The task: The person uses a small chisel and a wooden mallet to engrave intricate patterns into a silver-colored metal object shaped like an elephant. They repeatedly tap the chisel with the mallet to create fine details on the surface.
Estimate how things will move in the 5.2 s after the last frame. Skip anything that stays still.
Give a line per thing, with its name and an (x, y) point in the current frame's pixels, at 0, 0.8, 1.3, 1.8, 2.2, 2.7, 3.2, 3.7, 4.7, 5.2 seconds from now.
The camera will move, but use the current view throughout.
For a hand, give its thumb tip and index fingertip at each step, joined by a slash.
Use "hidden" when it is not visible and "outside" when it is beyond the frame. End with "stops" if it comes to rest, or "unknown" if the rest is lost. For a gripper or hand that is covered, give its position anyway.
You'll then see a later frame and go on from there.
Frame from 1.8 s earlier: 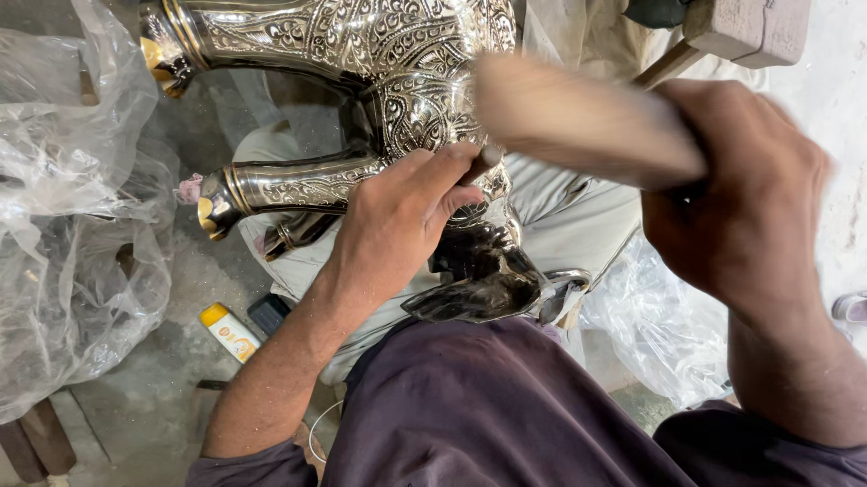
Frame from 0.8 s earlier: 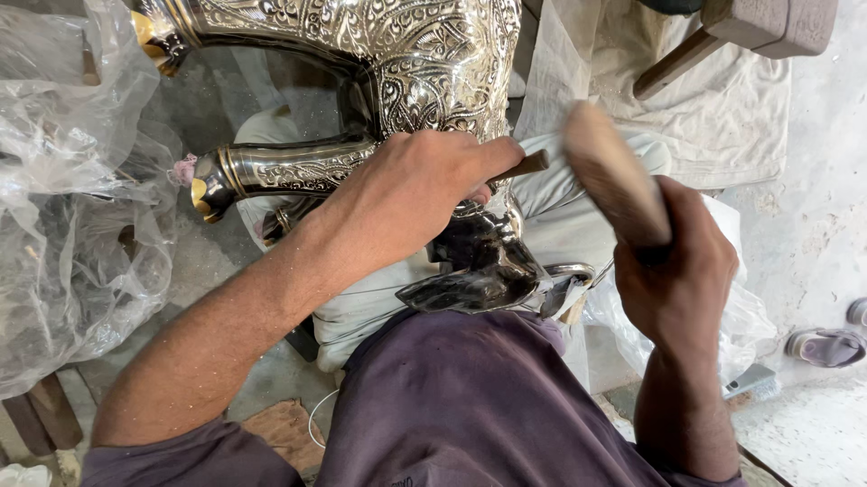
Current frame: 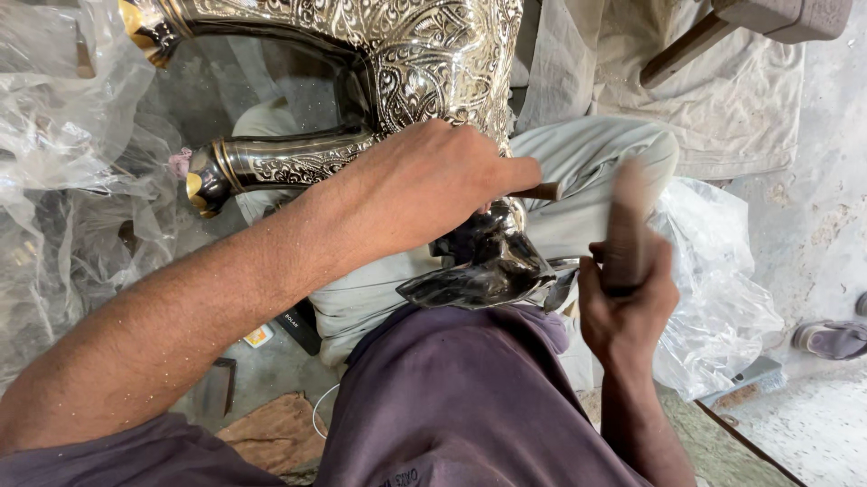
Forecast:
small wooden-handled chisel: (534, 192) (473, 115) (336, 85) (349, 70) (358, 51) (358, 58) (352, 56) (355, 64) (342, 86) (347, 109)
flat wooden mallet stick: (625, 250) (627, 246) (602, 163) outside outside outside outside outside outside (665, 23)
left hand: (490, 180)/(521, 169) (477, 147)/(489, 99) (368, 109)/(340, 66) (377, 106)/(346, 49) (389, 96)/(353, 41) (383, 95)/(356, 43) (382, 97)/(355, 50) (387, 105)/(352, 62) (373, 115)/(336, 82) (369, 124)/(348, 88)
right hand: (585, 258)/(622, 233) (577, 269)/(619, 246) (595, 212)/(634, 132) (590, 20)/outside outside outside outside outside (625, 1)/outside (622, 40)/outside

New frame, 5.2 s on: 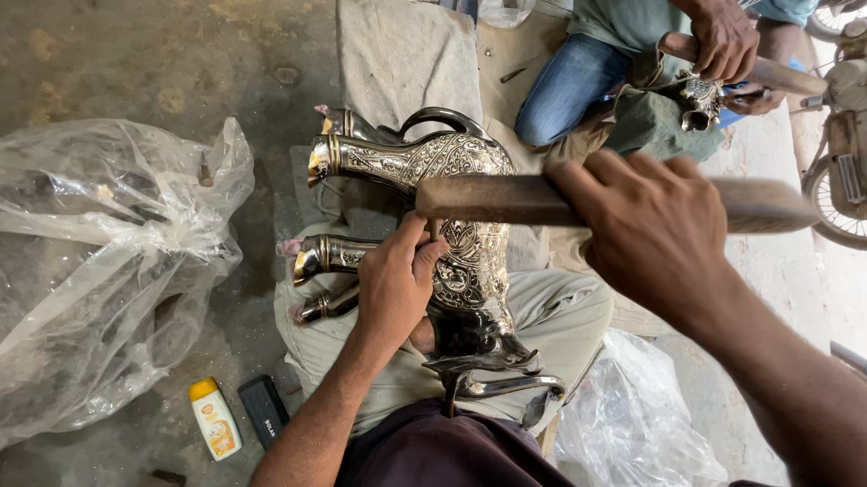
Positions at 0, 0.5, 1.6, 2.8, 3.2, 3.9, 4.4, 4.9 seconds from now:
small wooden-handled chisel: (435, 231) (430, 230) (431, 244) (432, 254) (430, 257) (430, 261) (434, 263) hidden
flat wooden mallet stick: (610, 203) (582, 175) (624, 226) (564, 209) (559, 213) (579, 218) (549, 220) (555, 224)
left hand: (448, 240)/(438, 220) (444, 245)/(431, 223) (443, 250)/(431, 247) (447, 266)/(433, 253) (447, 268)/(435, 260) (446, 271)/(433, 258) (450, 275)/(442, 270) (447, 279)/(435, 288)
right hand: (591, 209)/(564, 174) (595, 191)/(589, 149) (581, 218)/(581, 203) (575, 208)/(562, 174) (582, 206)/(568, 194) (592, 215)/(566, 199) (566, 214)/(547, 194) (568, 217)/(560, 200)

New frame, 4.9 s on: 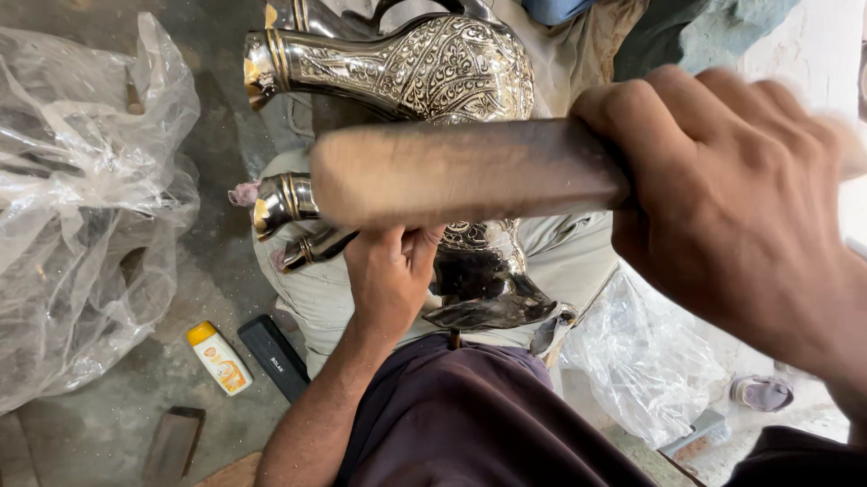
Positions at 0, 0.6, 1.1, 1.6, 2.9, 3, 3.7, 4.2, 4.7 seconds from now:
flat wooden mallet stick: (596, 162) (611, 168) (641, 189) (561, 218) (592, 246) (576, 257) (615, 237) (609, 234) (616, 227)
left hand: (446, 219)/(431, 228) (449, 229)/(439, 218) (445, 235)/(427, 237) (432, 269)/(419, 255) (451, 259)/(447, 248) (448, 256)/(443, 247) (469, 280)/(464, 264) (455, 276)/(446, 259) (454, 275)/(442, 257)
right hand: (617, 151)/(608, 126) (621, 157)/(595, 136) (580, 181)/(580, 156) (485, 218)/(527, 205) (547, 229)/(553, 216) (557, 229)/(566, 223) (590, 251)/(603, 239) stops

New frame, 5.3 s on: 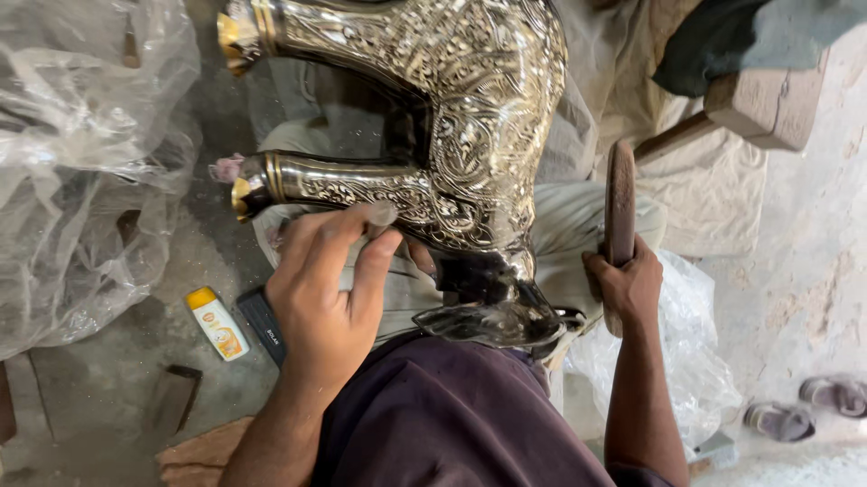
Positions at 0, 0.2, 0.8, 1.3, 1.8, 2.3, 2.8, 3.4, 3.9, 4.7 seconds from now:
small wooden-handled chisel: (379, 221) (356, 182) (379, 118) (396, 111) (397, 122) (397, 129) (388, 138) (385, 153) (397, 162) (397, 177)
flat wooden mallet stick: (619, 237) (617, 238) (628, 174) outside outside (627, 26) (576, 56) (559, 85) (523, 98) (534, 140)
left hand: (385, 233)/(370, 214) (392, 191)/(371, 191) (421, 144)/(394, 102) (427, 141)/(402, 124) (428, 155)/(403, 133) (423, 152)/(402, 134) (418, 160)/(396, 146) (413, 165)/(390, 151) (422, 174)/(403, 157) (421, 183)/(407, 179)
right hand: (589, 254)/(607, 252) (584, 261)/(608, 249) (589, 205)/(635, 129) (576, 29)/outside outside outside (506, 19)/outside (514, 28)/(493, 9) (497, 65)/(483, 24) (457, 70)/(482, 67)

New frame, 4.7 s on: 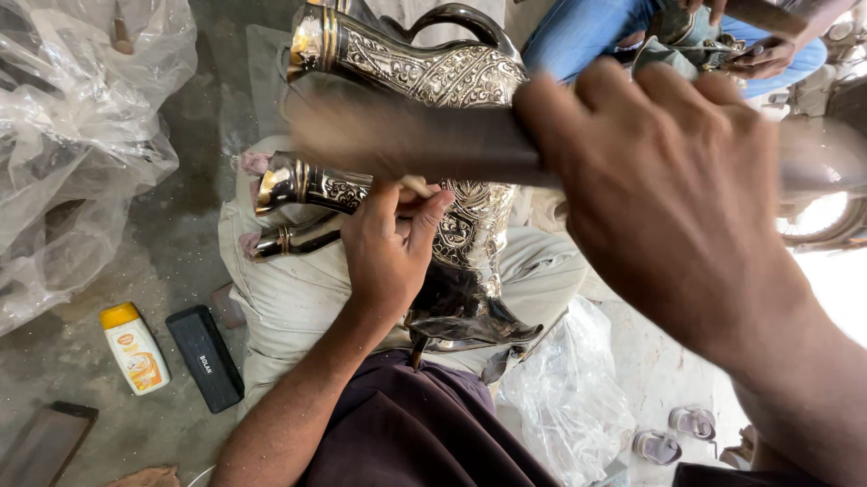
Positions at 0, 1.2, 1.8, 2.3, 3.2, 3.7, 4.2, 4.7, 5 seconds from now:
small wooden-handled chisel: (421, 188) hidden hidden hidden hidden hidden (413, 235) (428, 231) hidden
flat wooden mallet stick: (596, 149) (612, 191) (526, 219) (605, 216) (624, 217) (592, 225) (584, 243) (557, 262) (608, 230)
left hand: (445, 194)/(428, 191) (443, 216)/(427, 206) (434, 233)/(428, 222) (434, 232)/(428, 223) (447, 232)/(438, 217) (450, 243)/(444, 218) (456, 238)/(429, 242) (457, 253)/(455, 226) (459, 248)/(455, 226)
right hand: (550, 97)/(562, 98) (530, 164)/(567, 165) (529, 200)/(528, 183) (522, 202)/(557, 179) (546, 175)/(563, 150) (541, 209)/(561, 187) (570, 218)/(548, 178) (592, 227)/(604, 205) (583, 219)/(572, 191)

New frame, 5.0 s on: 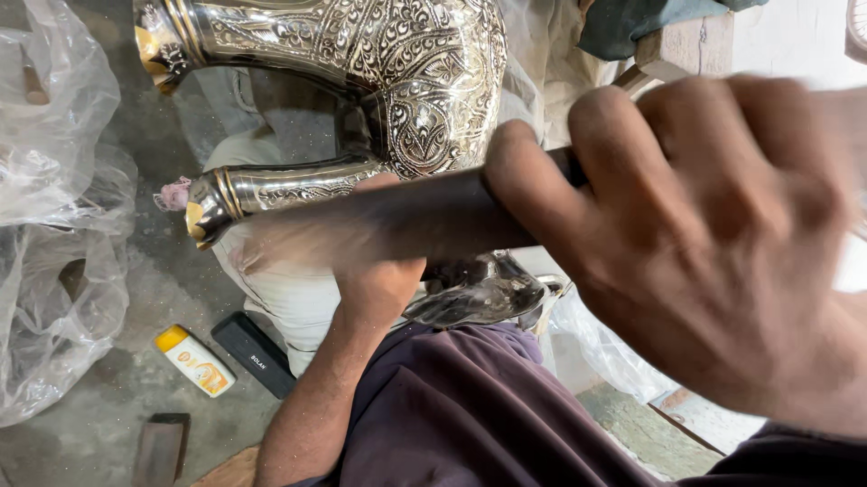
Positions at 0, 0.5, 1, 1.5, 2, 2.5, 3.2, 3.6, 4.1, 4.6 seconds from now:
small wooden-handled chisel: hidden hidden hidden (288, 293) (330, 264) (340, 272) (362, 245) (423, 194) hidden hidden
flat wooden mallet stick: (576, 187) (605, 190) (633, 180) (612, 170) (622, 165) (621, 167) (626, 169) (675, 154) (652, 178) (678, 166)
left hand: (436, 216)/(421, 196) (430, 207)/(421, 190) (420, 215)/(420, 207) (310, 284)/(289, 275) (349, 265)/(286, 236) (361, 271)/(312, 240) (387, 242)/(343, 213) (445, 193)/(423, 167) (434, 192)/(427, 184) (429, 195)/(402, 164)
right hand: (541, 177)/(515, 143) (531, 152)/(509, 92) (641, 170)/(638, 141) (581, 197)/(587, 196) (590, 199)/(584, 200) (589, 201)/(586, 201) (592, 202)/(590, 201) (612, 199)/(654, 166) (684, 143)/(684, 98) (692, 147)/(696, 80)

